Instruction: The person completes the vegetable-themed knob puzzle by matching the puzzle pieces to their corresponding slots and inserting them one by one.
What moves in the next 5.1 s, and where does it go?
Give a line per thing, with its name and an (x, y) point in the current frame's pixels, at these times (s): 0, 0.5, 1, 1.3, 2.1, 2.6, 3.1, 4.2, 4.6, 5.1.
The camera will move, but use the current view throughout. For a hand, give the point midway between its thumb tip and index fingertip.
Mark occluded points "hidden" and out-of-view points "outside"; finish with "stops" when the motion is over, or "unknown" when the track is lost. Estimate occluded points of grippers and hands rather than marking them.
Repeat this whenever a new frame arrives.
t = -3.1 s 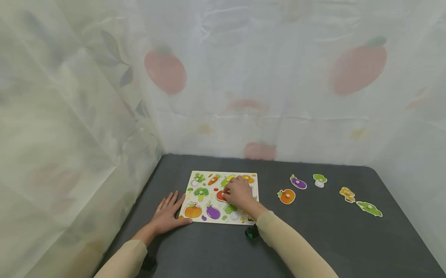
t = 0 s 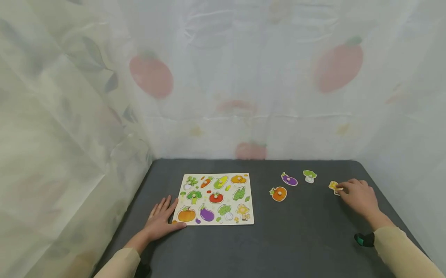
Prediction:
green pea pod puzzle piece: (357, 200) (357, 200) (357, 201) (357, 201) (356, 202) (335, 192) (287, 189) (239, 194) stops
right hand: (335, 191) (352, 200) (355, 201) (355, 202) (356, 203) (333, 194) (284, 190) (236, 194) stops

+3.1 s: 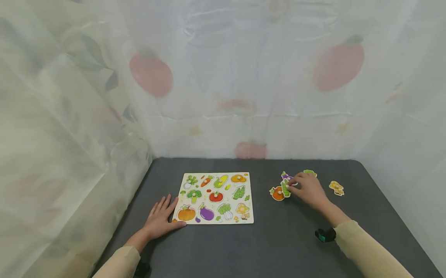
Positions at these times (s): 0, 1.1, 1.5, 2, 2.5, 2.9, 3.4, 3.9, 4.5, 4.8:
green pea pod puzzle piece: (286, 188) (239, 193) stops
right hand: (284, 190) (236, 193) (235, 194) (235, 194) (236, 194) (236, 194) (237, 194) (261, 190) (277, 194) (277, 194)

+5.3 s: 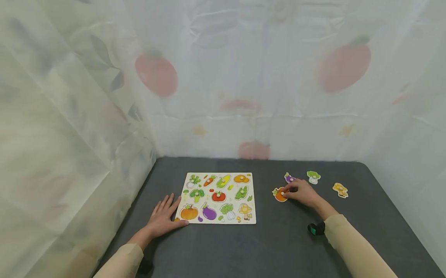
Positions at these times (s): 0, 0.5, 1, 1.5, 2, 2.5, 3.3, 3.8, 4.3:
orange pumpkin puzzle piece: (281, 195) (281, 195) (277, 192) (240, 196) (208, 205) (189, 212) stops
right hand: (279, 195) (279, 195) (273, 193) (236, 198) (203, 207) (187, 212) (183, 213) (182, 213) (185, 210)

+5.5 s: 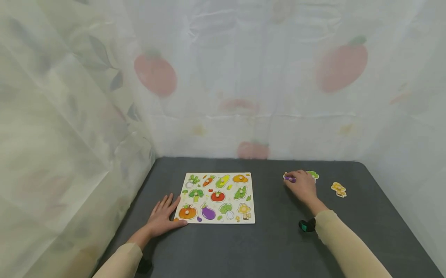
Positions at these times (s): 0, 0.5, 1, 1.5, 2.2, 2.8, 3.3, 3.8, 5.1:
purple eggplant puzzle piece: (291, 178) (291, 179) (290, 179) (290, 180) (290, 180) (273, 179) (238, 188) (211, 207) (208, 211)
right hand: (282, 179) (287, 180) (288, 180) (288, 180) (288, 180) (270, 180) (234, 191) (207, 208) (202, 215)

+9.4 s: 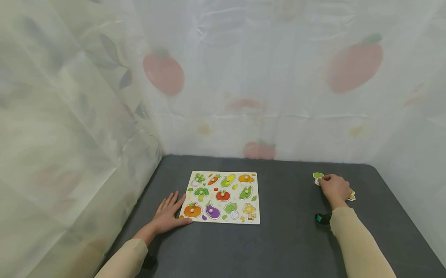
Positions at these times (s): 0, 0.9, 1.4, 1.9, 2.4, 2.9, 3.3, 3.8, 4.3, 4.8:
green and white cabbage puzzle piece: (319, 178) (303, 175) (270, 185) (245, 202) (233, 210) stops
right hand: (320, 181) (302, 176) (268, 186) (242, 204) (231, 212) (229, 213) (229, 212) (229, 212) (261, 189) (319, 182)

